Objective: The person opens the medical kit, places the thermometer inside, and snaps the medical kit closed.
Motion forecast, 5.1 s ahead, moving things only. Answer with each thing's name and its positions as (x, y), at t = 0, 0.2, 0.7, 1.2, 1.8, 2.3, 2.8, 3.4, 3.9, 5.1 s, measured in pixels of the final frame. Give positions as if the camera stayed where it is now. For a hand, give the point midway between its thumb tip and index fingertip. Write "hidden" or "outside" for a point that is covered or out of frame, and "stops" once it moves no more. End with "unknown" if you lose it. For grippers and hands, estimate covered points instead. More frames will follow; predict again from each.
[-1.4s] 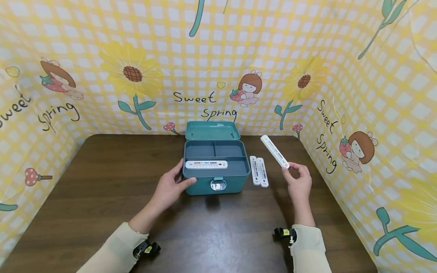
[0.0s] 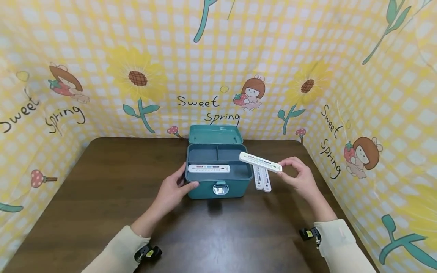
white thermometer case: (261, 162) (258, 165) (251, 169) (246, 170) (245, 173) (240, 172) (234, 173) (226, 173) (221, 174) (214, 176)
right hand: (270, 168) (267, 170) (262, 170) (257, 168) (255, 170) (251, 170) (245, 172) (236, 172) (232, 173) (226, 174)

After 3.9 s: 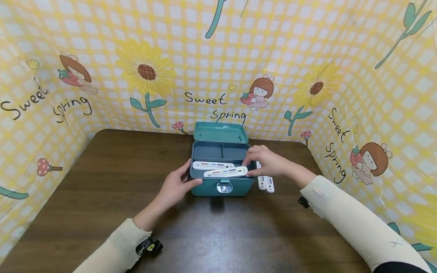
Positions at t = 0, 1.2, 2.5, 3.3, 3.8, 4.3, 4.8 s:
white thermometer case: (226, 172) (219, 174) (214, 174) stops
right hand: (237, 172) (230, 173) (227, 175) (227, 173) (233, 168) (245, 162) (262, 162)

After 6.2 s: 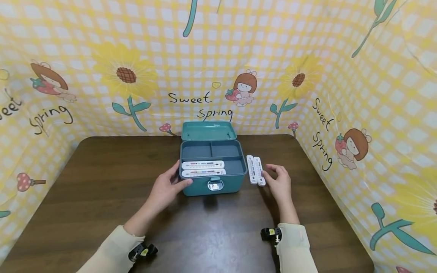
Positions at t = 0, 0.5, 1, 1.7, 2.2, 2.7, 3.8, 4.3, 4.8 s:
white thermometer case: (259, 171) (260, 172) (260, 171) (260, 170) (265, 166) (267, 154) (268, 145) (261, 149) (251, 158)
right hand: (256, 168) (255, 174) (253, 179) (257, 180) (264, 175) (268, 164) (272, 154) (268, 153) (257, 160)

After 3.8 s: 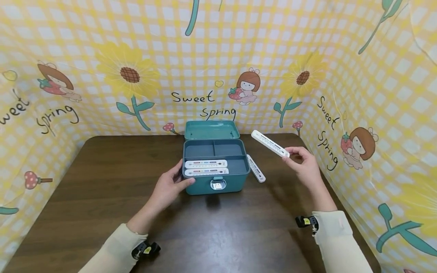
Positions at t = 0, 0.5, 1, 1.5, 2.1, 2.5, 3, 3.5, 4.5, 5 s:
white thermometer case: (270, 144) (264, 148) (253, 156) (246, 158) (244, 158) (238, 157) (232, 157) (225, 159) (213, 160) (210, 161)
right hand: (276, 153) (272, 152) (261, 159) (254, 159) (251, 155) (245, 154) (239, 154) (233, 157) (222, 160) (219, 162)

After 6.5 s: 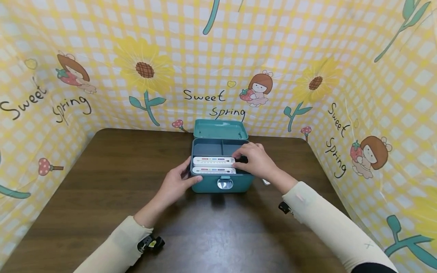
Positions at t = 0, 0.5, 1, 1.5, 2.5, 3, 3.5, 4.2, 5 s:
white thermometer case: (266, 181) (266, 181) (266, 181) (266, 181) (266, 181) (269, 174) (270, 173) (272, 171) (281, 164)
right hand: (225, 161) (234, 154) (246, 153) (254, 156) (260, 168) (261, 173) (259, 179) (262, 176) (271, 170)

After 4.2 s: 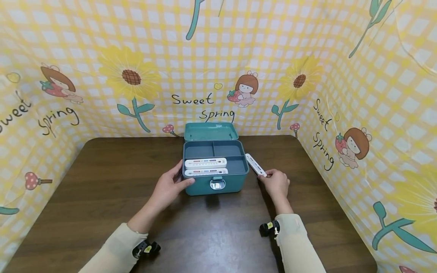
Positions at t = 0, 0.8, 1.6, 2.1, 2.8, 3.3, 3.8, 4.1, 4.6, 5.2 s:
white thermometer case: (256, 166) (263, 158) (270, 152) (270, 150) (266, 153) (259, 159) (252, 161) (249, 163) (242, 165) (235, 166)
right hand: (254, 174) (263, 168) (270, 163) (275, 161) (273, 161) (268, 164) (262, 164) (259, 164) (252, 164) (247, 164)

